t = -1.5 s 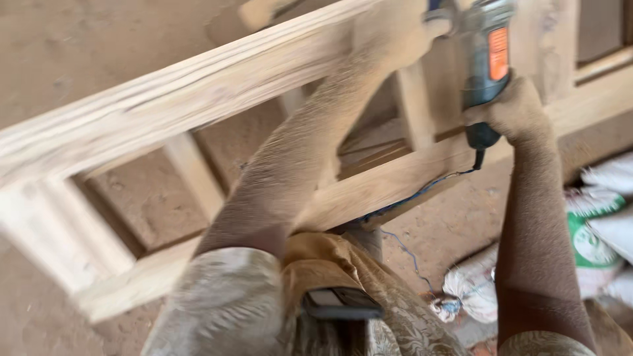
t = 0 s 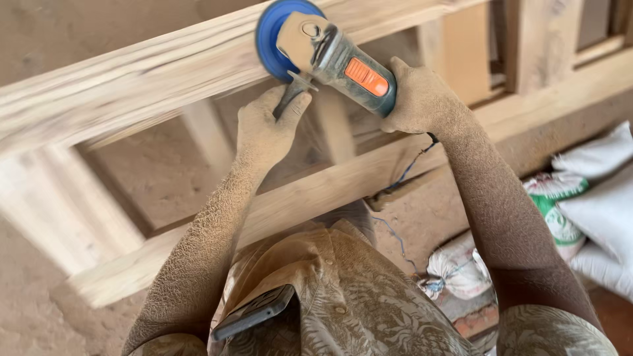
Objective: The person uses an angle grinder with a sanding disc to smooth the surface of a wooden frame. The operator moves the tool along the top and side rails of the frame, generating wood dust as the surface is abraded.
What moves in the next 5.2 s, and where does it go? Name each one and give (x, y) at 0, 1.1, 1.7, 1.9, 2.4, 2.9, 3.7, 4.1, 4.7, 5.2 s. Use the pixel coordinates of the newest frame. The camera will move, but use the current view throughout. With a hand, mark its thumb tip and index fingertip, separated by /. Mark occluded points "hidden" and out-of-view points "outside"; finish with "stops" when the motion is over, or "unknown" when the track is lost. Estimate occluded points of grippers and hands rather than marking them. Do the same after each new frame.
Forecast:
angle grinder with blue sanding disc: (331, 57) (577, 46) (513, 155) (474, 169) (470, 54) (430, 187) (367, 146) (327, 226) (259, 130) (259, 252)
left hand: (308, 97)/(298, 87) (577, 35)/(544, 35) (505, 166)/(480, 160) (465, 184)/(447, 171) (434, 56)/(422, 57) (415, 213)/(396, 207) (349, 178)/(339, 174) (308, 261)/(301, 245) (198, 152)/(191, 169) (233, 293)/(231, 272)
right hand: (390, 128)/(390, 81) (558, 113)/(573, 81) (505, 216)/(520, 184) (469, 226)/(486, 194) (472, 115)/(489, 74) (444, 245)/(456, 207) (406, 194)/(412, 154) (367, 270)/(371, 230) (303, 168)/(300, 112) (303, 295)/(305, 250)

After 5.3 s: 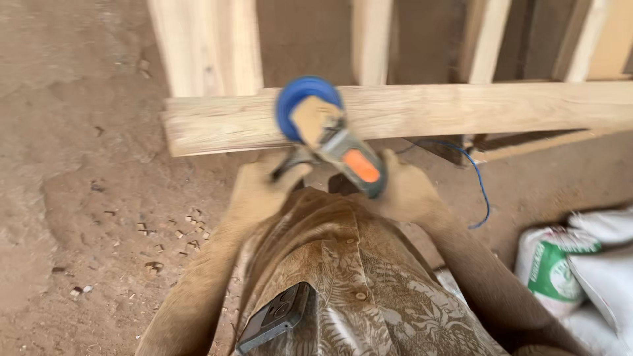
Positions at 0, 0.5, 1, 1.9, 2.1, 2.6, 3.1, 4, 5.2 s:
angle grinder with blue sanding disc: (331, 138) (258, 130) (437, 126) outside outside (467, 129) (605, 119) outside outside
left hand: (303, 169)/(297, 156) (236, 168)/(232, 162) (413, 150)/(407, 137) outside outside (442, 159)/(427, 162) (592, 140)/(573, 133) outside outside
right hand: (367, 201)/(384, 154) (323, 185)/(323, 133) (459, 194)/(475, 160) outside outside (509, 192)/(511, 146) (615, 180)/(631, 140) outside outside

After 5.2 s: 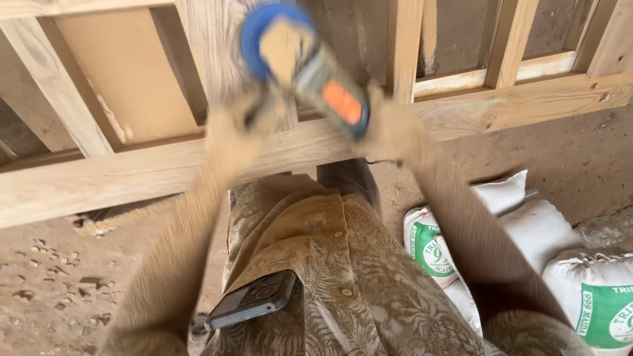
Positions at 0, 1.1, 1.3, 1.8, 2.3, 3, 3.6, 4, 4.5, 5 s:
angle grinder with blue sanding disc: (307, 69) (476, 143) (526, 134) (581, 131) (600, 126) (607, 144) (605, 126) outside (630, 102) (613, 112)
left hand: (283, 106)/(277, 93) (460, 171)/(452, 156) (518, 158)/(511, 139) (578, 151)/(563, 138) (592, 137)/(573, 129) (604, 147)/(582, 140) (615, 138)/(593, 131) (632, 125)/(601, 123) (625, 117)/(596, 122) (611, 125)/(586, 118)
right hand: (356, 148)/(376, 90) (487, 200)/(500, 167) (529, 193)/(542, 160) (572, 193)/(586, 164) (571, 179)/(593, 148) (580, 192)/(599, 165) (582, 181)/(600, 150) (600, 170)/(625, 139) (612, 157)/(628, 123) (584, 166)/(602, 135)

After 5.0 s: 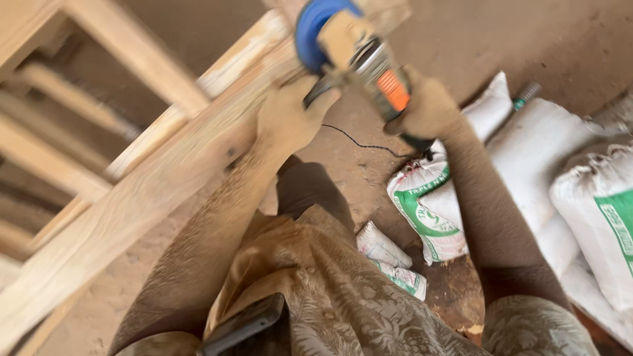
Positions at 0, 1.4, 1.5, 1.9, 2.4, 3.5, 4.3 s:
angle grinder with blue sanding disc: (363, 59) (128, 237) (149, 226) (236, 156) (360, 57) (138, 216) (141, 218)
left hand: (337, 95)/(322, 93) (124, 280)/(118, 261) (138, 271)/(133, 251) (219, 201)/(213, 183) (338, 94)/(327, 85) (135, 256)/(132, 242) (136, 260)/(135, 245)
right hand: (390, 131)/(401, 76) (188, 272)/(181, 230) (212, 263)/(202, 219) (295, 202)/(287, 157) (400, 124)/(402, 73) (209, 247)/(178, 203) (204, 255)/(188, 210)

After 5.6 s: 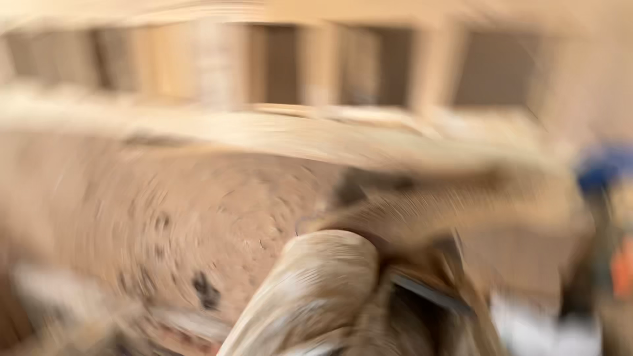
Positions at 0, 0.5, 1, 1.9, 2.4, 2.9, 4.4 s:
angle grinder with blue sanding disc: (611, 222) (414, 163) (250, 150) (490, 217) outside (514, 202) (583, 5)
left hand: (617, 261)/(580, 241) (379, 182)/(378, 169) (233, 173)/(238, 170) (453, 232)/(444, 222) (628, 260)/(597, 249) (493, 222)/(490, 211) (535, 7)/(520, 4)
right hand: (552, 255)/(587, 251) (415, 222)/(438, 174) (280, 199)/(289, 162) (495, 288)/(523, 249) (617, 321)/outside (530, 274)/(555, 240) (554, 102)/(601, 56)

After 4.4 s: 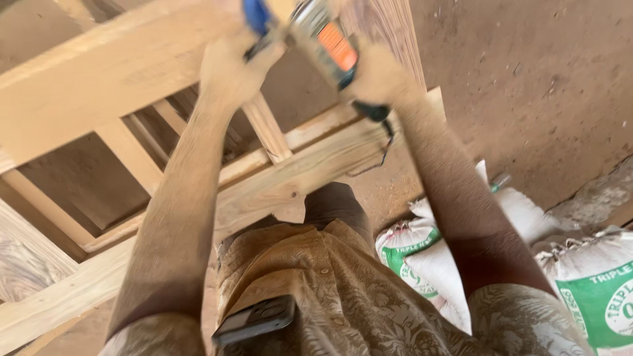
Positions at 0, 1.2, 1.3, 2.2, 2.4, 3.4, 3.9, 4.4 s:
angle grinder with blue sanding disc: (315, 22) outside outside outside (437, 11) (254, 49) (411, 6) (290, 27)
left hand: (283, 44)/(271, 41) outside/(380, 4) outside/(348, 13) outside (419, 28)/(403, 38) (240, 86)/(233, 89) (392, 34)/(379, 48) (285, 44)/(272, 39)
right hand: (347, 95)/(352, 46) (444, 48)/outside (419, 53)/outside (461, 47)/(468, 2) (457, 84)/(465, 41) (317, 118)/(317, 71) (442, 80)/(448, 39) (347, 102)/(341, 59)

